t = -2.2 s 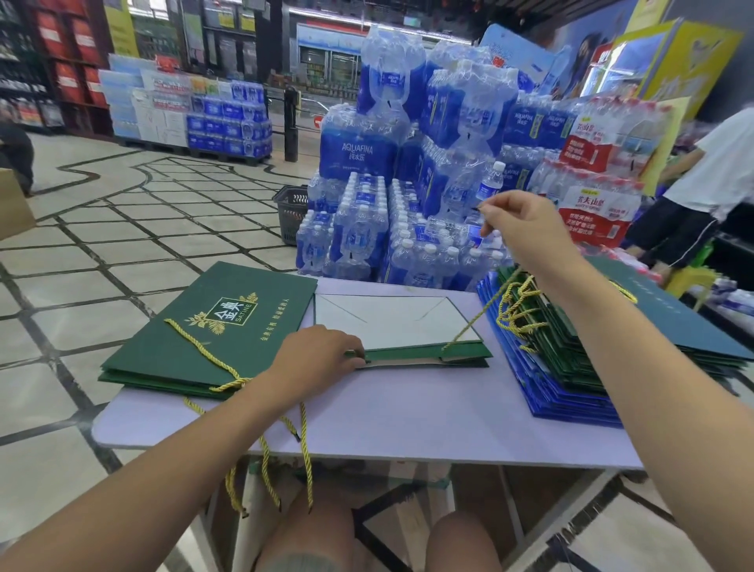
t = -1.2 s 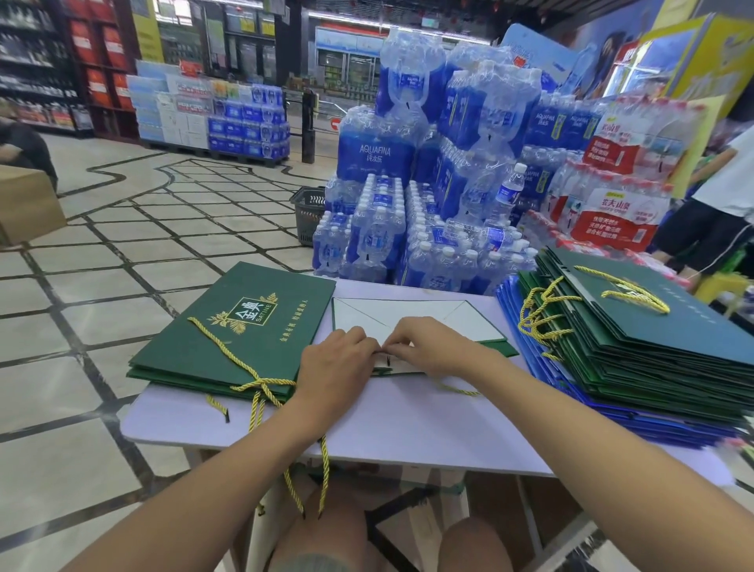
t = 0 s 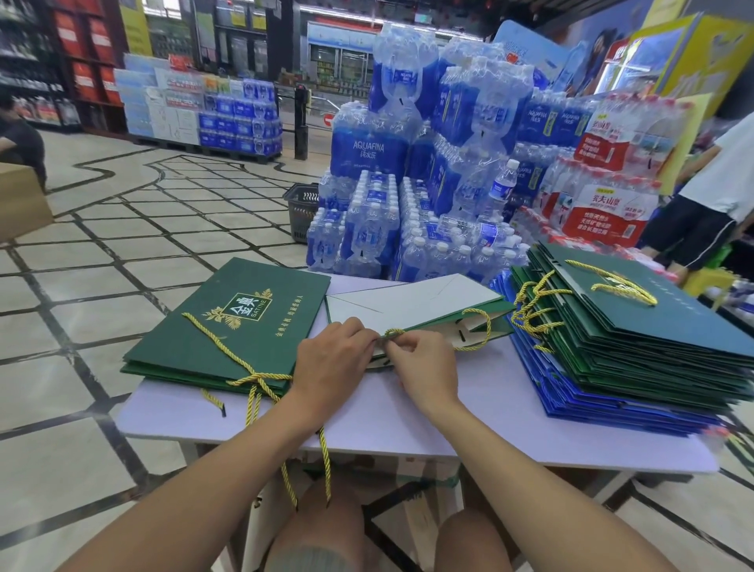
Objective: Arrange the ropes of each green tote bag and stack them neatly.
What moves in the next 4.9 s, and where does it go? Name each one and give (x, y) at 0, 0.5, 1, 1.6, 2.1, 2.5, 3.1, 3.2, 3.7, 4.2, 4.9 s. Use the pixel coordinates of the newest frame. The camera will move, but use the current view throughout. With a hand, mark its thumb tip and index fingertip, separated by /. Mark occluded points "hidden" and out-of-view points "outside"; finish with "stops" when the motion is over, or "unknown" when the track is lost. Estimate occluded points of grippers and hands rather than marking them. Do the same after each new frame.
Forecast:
green tote bag with yellow ropes: (415, 316) (415, 321) (412, 334) (406, 324) (444, 253) (429, 361) (424, 364) (424, 364) (420, 361) (414, 327) (666, 225)
left hand: (371, 340)/(370, 342) (372, 346)/(372, 348) (390, 375)/(382, 335) (398, 356)/(393, 336) (399, 202)/(403, 145) (414, 367)/(418, 343) (436, 328)/(450, 318) (434, 329)/(450, 320) (383, 328)/(373, 304) (385, 321)/(385, 294) (619, 221)/(585, 208)
right hand: (389, 343)/(388, 358) (410, 358)/(429, 353) (402, 279)/(411, 293) (415, 347)/(410, 315) (486, 248)/(488, 210) (453, 364)/(473, 339) (409, 388)/(418, 350) (409, 389)/(419, 351) (412, 384)/(424, 347) (438, 336)/(462, 314) (715, 233)/(741, 216)

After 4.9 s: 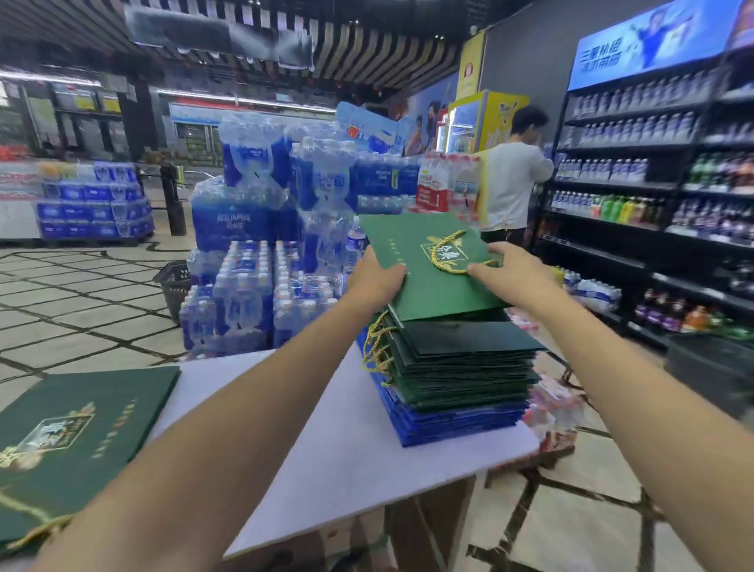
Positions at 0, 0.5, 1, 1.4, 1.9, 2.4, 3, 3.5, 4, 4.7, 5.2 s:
green tote bag with yellow ropes: (434, 264) (463, 310) stops
green tote bag with yellow ropes: (53, 439) (53, 439) (79, 435) (115, 419) (272, 391) (277, 397) (284, 384) (288, 383) (288, 391) (283, 395) (283, 394)
green tote bag with yellow ropes: hidden hidden hidden (12, 490) (87, 436) (53, 445) (30, 453) stops
left hand: (407, 266)/(389, 257) (355, 303)/(347, 296) (32, 456)/(13, 443) outside (11, 466)/outside (98, 435)/(125, 408) (187, 426)/(213, 391) (175, 423)/(206, 411) (252, 440)/(255, 417) (246, 435)/(251, 411) (243, 429)/(251, 416)
right hand: (468, 263)/(487, 246) (436, 280)/(446, 264) (84, 489)/(99, 443) (128, 478)/(147, 438) (230, 428)/(246, 402) (257, 458)/(260, 418) (301, 453)/(300, 455) (306, 424)/(311, 428) (245, 355)/(244, 354) (266, 414)/(265, 416) (273, 409)/(272, 415)

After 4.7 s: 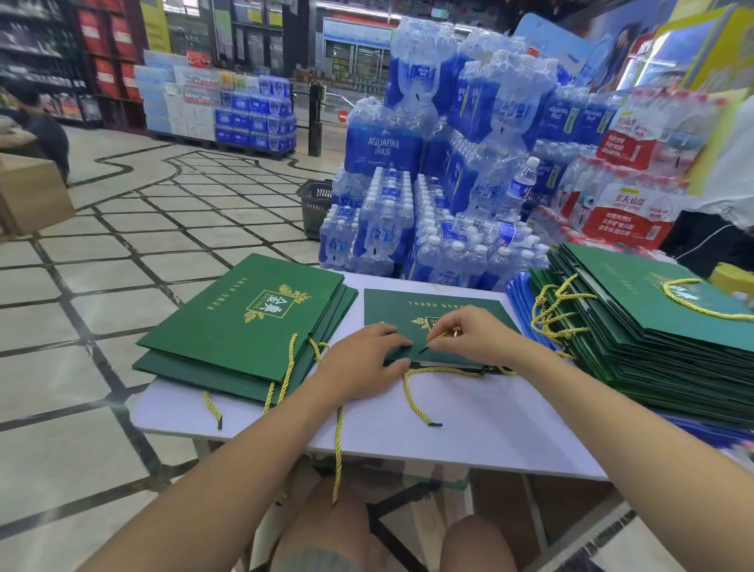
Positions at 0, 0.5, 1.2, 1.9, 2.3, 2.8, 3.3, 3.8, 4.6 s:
green tote bag with yellow ropes: (438, 329) (436, 328) (443, 322) (436, 323) (438, 327) (439, 323) (485, 281) (453, 222) (431, 340)
left hand: (409, 356)/(411, 335) (407, 350)/(410, 339) (397, 328)/(399, 333) (400, 339)/(407, 335) (409, 364)/(407, 345) (411, 332)/(399, 331) (419, 281)/(410, 285) (397, 258)/(398, 230) (443, 379)/(444, 353)
right hand: (430, 342)/(428, 345) (433, 340)/(431, 345) (421, 341)/(424, 357) (445, 338)/(446, 338) (434, 293)/(437, 300) (444, 278)/(447, 273) (461, 267)/(449, 288) (484, 263)/(478, 246) (493, 321)/(477, 323)

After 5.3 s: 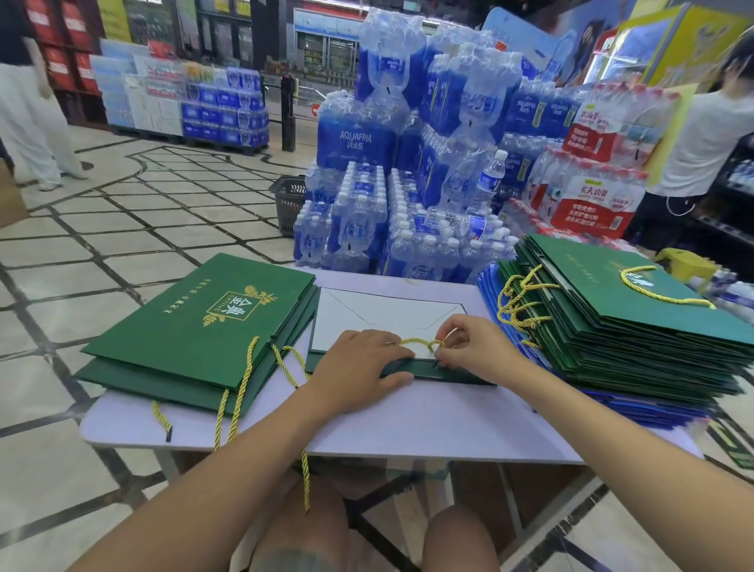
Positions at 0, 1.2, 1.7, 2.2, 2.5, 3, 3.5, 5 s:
green tote bag with yellow ropes: (395, 334) (392, 333) (391, 333) (392, 335) (396, 329) (398, 328) (388, 332) (424, 355)
left hand: (411, 370)/(412, 348) (406, 352)/(407, 352) (402, 370)/(401, 365) (411, 348)/(400, 357) (417, 334)/(406, 344) (419, 340)/(410, 344) (396, 363)/(378, 307) (398, 341)/(404, 316)
right hand: (438, 356)/(441, 345) (431, 346)/(430, 331) (442, 362)/(434, 346) (442, 335)/(434, 324) (437, 347)/(442, 366) (429, 352)/(430, 374) (402, 341)/(414, 331) (454, 338)/(468, 331)

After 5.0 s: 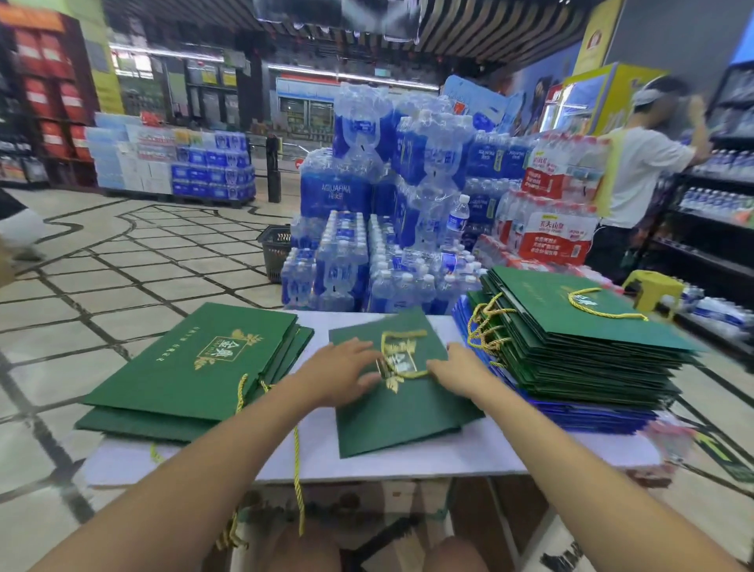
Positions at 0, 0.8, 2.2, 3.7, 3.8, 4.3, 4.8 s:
green tote bag with yellow ropes: (401, 382) (387, 383) (595, 268) (566, 304) stops
green tote bag with yellow ropes: (198, 356) (198, 356) (198, 356) (372, 364) stops
left hand: (378, 371)/(383, 349) (361, 359)/(340, 334) (536, 276)/(527, 274) (315, 380)/(333, 370) (315, 380)/(334, 371) (311, 382)/(332, 375) (318, 374)/(329, 376)
right hand: (428, 365)/(442, 358) (385, 395)/(398, 362) (634, 288)/(652, 293) (377, 382)/(368, 373) (341, 403)/(331, 390) (372, 357)/(373, 357) (419, 302)/(415, 316)

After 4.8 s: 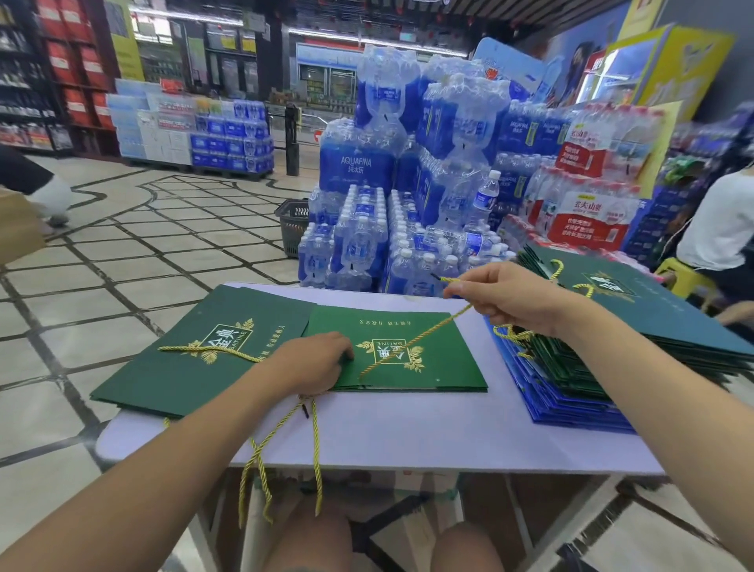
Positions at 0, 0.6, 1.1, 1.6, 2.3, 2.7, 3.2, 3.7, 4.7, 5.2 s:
green tote bag with yellow ropes: (395, 348) (388, 347) (386, 347) (387, 347) (386, 343) (388, 343) (390, 350) (391, 352) (383, 317) (412, 309)
left hand: (336, 356)/(347, 358) (419, 385)/(419, 364) (417, 381)/(419, 368) (412, 374)/(420, 368) (404, 352)/(410, 355) (408, 357)/(415, 355) (402, 388)/(390, 347) (401, 396)/(385, 341) (330, 267)/(328, 259) (390, 299)/(400, 286)
right hand: (449, 286)/(444, 301) (446, 364)/(447, 370) (446, 371)/(443, 378) (446, 367)/(443, 371) (448, 339)/(461, 352) (427, 375)/(434, 390) (426, 345)/(424, 346) (410, 315)/(410, 315) (350, 319)/(363, 274) (448, 306)/(444, 300)

